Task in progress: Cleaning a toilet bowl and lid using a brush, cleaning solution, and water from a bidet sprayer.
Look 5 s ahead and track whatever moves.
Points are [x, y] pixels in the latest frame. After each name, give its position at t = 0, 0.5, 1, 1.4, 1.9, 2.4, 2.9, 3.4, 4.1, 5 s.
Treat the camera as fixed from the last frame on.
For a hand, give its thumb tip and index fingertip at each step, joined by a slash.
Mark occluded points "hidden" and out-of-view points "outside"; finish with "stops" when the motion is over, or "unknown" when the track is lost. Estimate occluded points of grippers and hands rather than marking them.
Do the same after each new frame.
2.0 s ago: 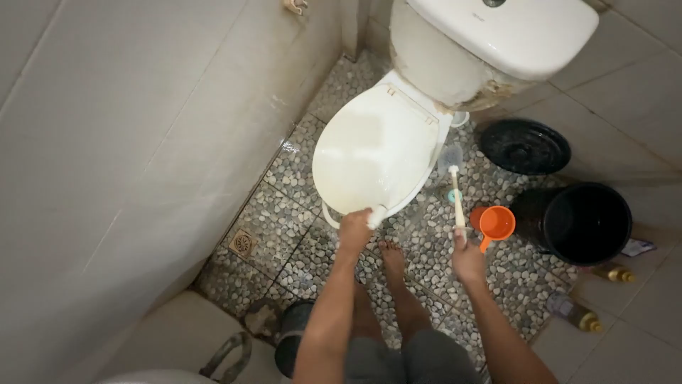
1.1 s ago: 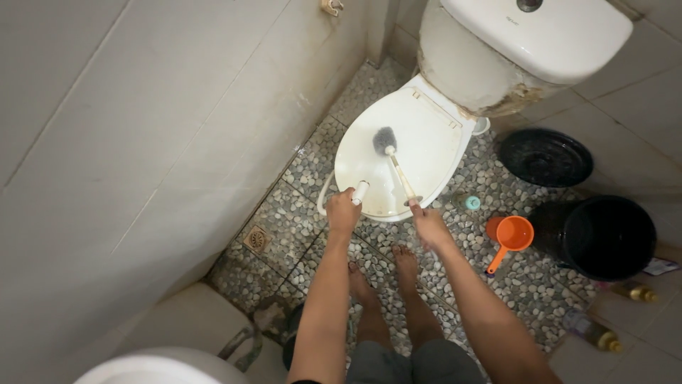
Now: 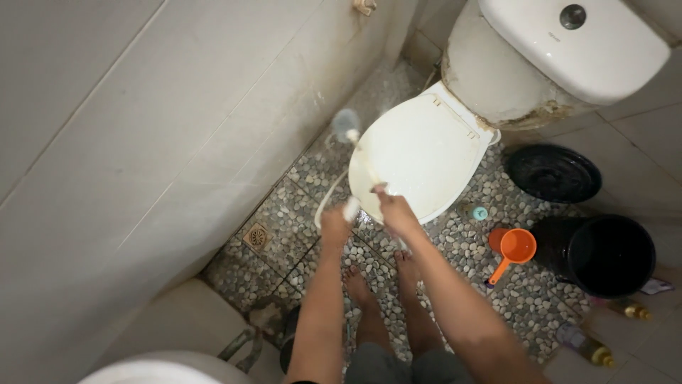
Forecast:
toilet brush with grey bristles: [364, 162] [516, 190] [486, 229] [481, 238] [482, 245] [478, 254] [505, 211] [537, 155] [500, 208] [439, 174]
white bidet sprayer: [351, 210] [361, 209] [350, 242] [352, 193] [352, 187] [349, 181] [392, 122] [376, 156] [408, 161] [355, 205]
white toilet lid: [413, 159] [413, 159] [413, 159] [413, 159] [413, 159] [412, 159] [454, 127] [507, 74] stops
left hand: [352, 219]/[349, 208] [363, 214]/[362, 209] [339, 242]/[345, 238] [355, 196]/[344, 183] [356, 194]/[349, 187] [355, 188]/[352, 188] [405, 128]/[401, 128] [389, 154]/[380, 161] [406, 168]/[404, 167] [360, 202]/[359, 201]
right hand: [378, 191]/[373, 205] [510, 226]/[497, 248] [485, 261]/[476, 279] [467, 275]/[468, 287] [467, 280]/[470, 293] [469, 293]/[469, 307] [515, 250]/[519, 259] [541, 201]/[545, 207] [499, 247]/[495, 257] [451, 196]/[445, 190]

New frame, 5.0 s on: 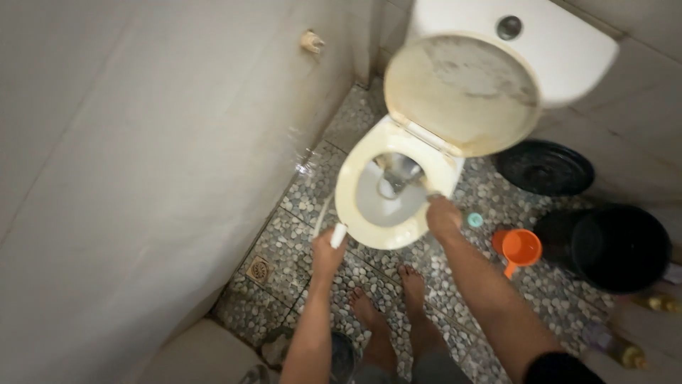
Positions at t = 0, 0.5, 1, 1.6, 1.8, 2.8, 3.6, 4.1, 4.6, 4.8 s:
toilet brush with grey bristles: [420, 187] [456, 201] [446, 216] [436, 231] [416, 248] [400, 253] [391, 167] [369, 204] [404, 155] [362, 188]
white bidet sprayer: [338, 236] [341, 228] [342, 228] [343, 245] [341, 250] [325, 237] [313, 225] [313, 220] [314, 218] [313, 214]
left hand: [342, 232]/[341, 231] [345, 225]/[341, 228] [345, 228]/[341, 232] [347, 245]/[344, 243] [344, 247]/[342, 245] [330, 238]/[327, 239] [320, 225]/[318, 220] [316, 216]/[315, 213] stops
right hand: [436, 206]/[430, 201] [470, 234]/[478, 235] [460, 257]/[459, 252] [449, 262]/[458, 270] [438, 268]/[447, 274] [409, 284]/[418, 288] [402, 191]/[414, 198] [390, 218]/[405, 218] [412, 181]/[422, 188] [388, 204]/[397, 203]

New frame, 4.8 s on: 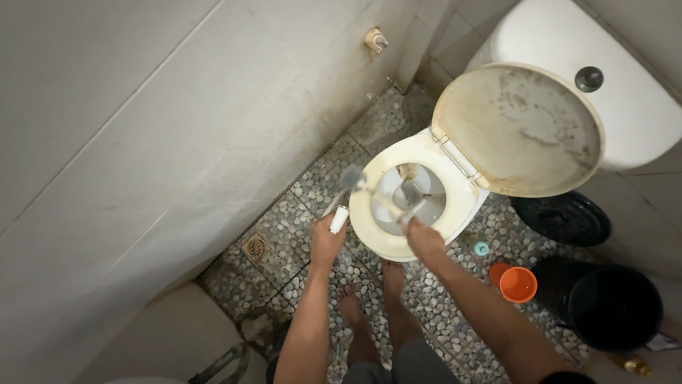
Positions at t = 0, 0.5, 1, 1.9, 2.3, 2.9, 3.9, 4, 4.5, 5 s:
toilet brush with grey bristles: [384, 201] [382, 203] [450, 185] [483, 189] [498, 196] [475, 160] [493, 164] [481, 178] [450, 181] [444, 183]
white bidet sprayer: [338, 220] [339, 217] [340, 220] [342, 219] [368, 207] [400, 203] [375, 203] [376, 205] [364, 212] [358, 214]
left hand: [343, 219]/[342, 220] [344, 219]/[342, 216] [346, 220]/[346, 219] [349, 217]/[347, 216] [371, 208]/[368, 209] [396, 207]/[397, 205] [382, 205]/[376, 205] [380, 208]/[375, 207] [370, 211]/[364, 215] [366, 214]/[368, 210]
right hand: [407, 223]/[415, 224] [404, 227]/[412, 228] [451, 218]/[457, 230] [494, 213]/[503, 221] [507, 217]/[512, 235] [485, 187]/[490, 197] [499, 200]/[501, 218] [489, 199]/[496, 218] [459, 217]/[468, 217] [463, 216]/[475, 206]

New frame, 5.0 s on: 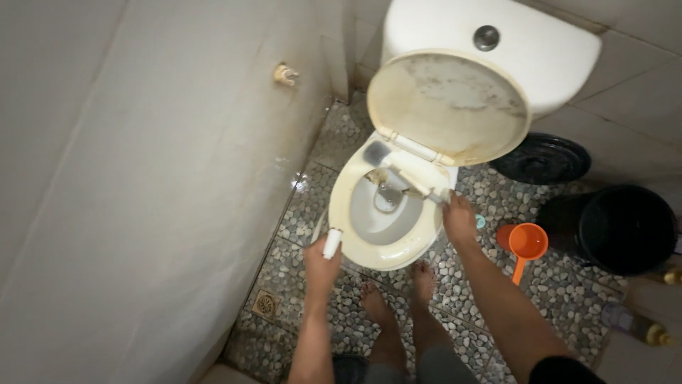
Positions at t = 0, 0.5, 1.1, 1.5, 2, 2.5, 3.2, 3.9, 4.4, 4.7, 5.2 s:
toilet brush with grey bristles: [411, 180] [399, 206] stops
white bidet sprayer: [331, 243] [332, 239] [333, 240] [331, 244] [316, 245] [336, 247] [333, 260] [331, 263] [333, 265] [333, 266] [324, 268]
turquoise cleaner bottle: [480, 222] [480, 222] [447, 190] [451, 192] [495, 219] [472, 220] [444, 199] [434, 213] [416, 205] [457, 219] [432, 290]
left hand: [339, 240]/[340, 236] [339, 236]/[337, 231] [339, 236]/[337, 232] [325, 245]/[327, 238] [322, 243]/[321, 238] [338, 249]/[336, 248] [335, 261]/[334, 260] [334, 260]/[331, 261] [337, 263]/[332, 266] [337, 264]/[336, 261] [330, 269]/[327, 268]
right hand: [444, 205]/[452, 192] [457, 245]/[488, 240] [439, 209]/[468, 196] [444, 210]/[462, 206] [476, 226]/[496, 214] [451, 192]/[466, 190] [434, 174]/[457, 167] [430, 199]/[453, 191] [411, 205]/[430, 192] [448, 222]/[468, 211] [430, 293]/[446, 276]

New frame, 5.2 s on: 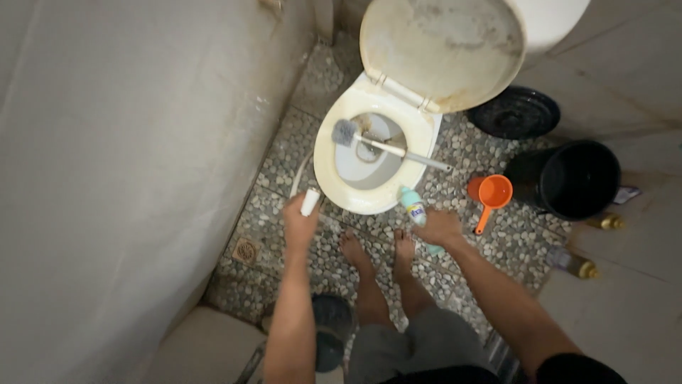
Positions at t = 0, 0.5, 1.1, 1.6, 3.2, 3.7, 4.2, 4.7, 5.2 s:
white bidet sprayer: [309, 202] [289, 203] [293, 203] [309, 208] hidden hidden [274, 201] [279, 207] [282, 212]
turquoise cleaner bottle: [420, 218] [357, 207] [388, 181] [530, 154] [441, 169] stops
purple bottle cap: hidden [478, 241] [478, 241] [478, 241] [478, 241] [478, 241] [458, 252] [488, 184] [454, 175]
left hand: [316, 202]/[312, 201] [296, 201]/[294, 196] [300, 200]/[298, 195] [316, 202]/[313, 198] unknown
right hand: [414, 229]/[430, 214] [352, 217]/[362, 203] [377, 200]/[391, 184] [507, 161]/[534, 155] [484, 221]/[499, 214] [483, 286]/[498, 287] [450, 250]/[455, 248] [484, 182]/[492, 171] [450, 171]/[451, 162]

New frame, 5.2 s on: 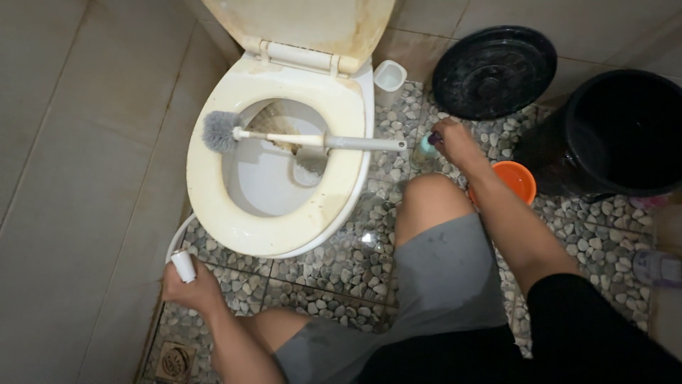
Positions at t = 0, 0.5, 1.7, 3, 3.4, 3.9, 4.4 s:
white bidet sprayer: [183, 267] [184, 271] [397, 249] [429, 214] [426, 202] [422, 206] [416, 206]
turquoise cleaner bottle: [426, 148] [426, 148] [426, 148] [414, 168] [414, 163] [412, 170] [407, 167]
purple bottle cap: [435, 138] [436, 142] [436, 144] [411, 135] [415, 133] [411, 142] [415, 143]
left hand: [186, 257]/[190, 269] [189, 260]/[189, 269] [386, 258]/[384, 255] [424, 222]/[420, 220] [419, 210]/[416, 209] [412, 215]/[409, 214] [409, 215]/[405, 215]
right hand: [436, 145]/[432, 132] [433, 144]/[435, 135] [429, 153]/[433, 142] [414, 166]/[415, 150] [401, 167]/[413, 151] [413, 171]/[406, 151] [410, 172]/[404, 153]

